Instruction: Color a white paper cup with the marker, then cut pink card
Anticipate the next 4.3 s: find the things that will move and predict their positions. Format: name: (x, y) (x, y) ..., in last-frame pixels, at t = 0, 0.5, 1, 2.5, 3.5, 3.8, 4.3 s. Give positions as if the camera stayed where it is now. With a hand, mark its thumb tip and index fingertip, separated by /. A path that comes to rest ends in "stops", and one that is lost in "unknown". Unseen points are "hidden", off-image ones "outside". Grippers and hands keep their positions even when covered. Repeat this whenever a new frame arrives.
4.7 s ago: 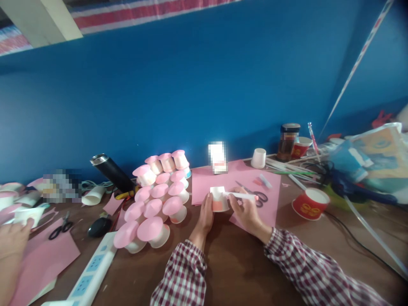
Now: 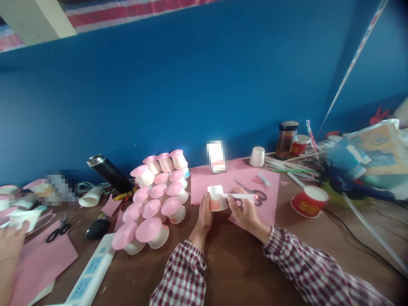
right hand: (229, 196)/(228, 198) (230, 194)/(229, 196) (231, 194)/(226, 189) unknown

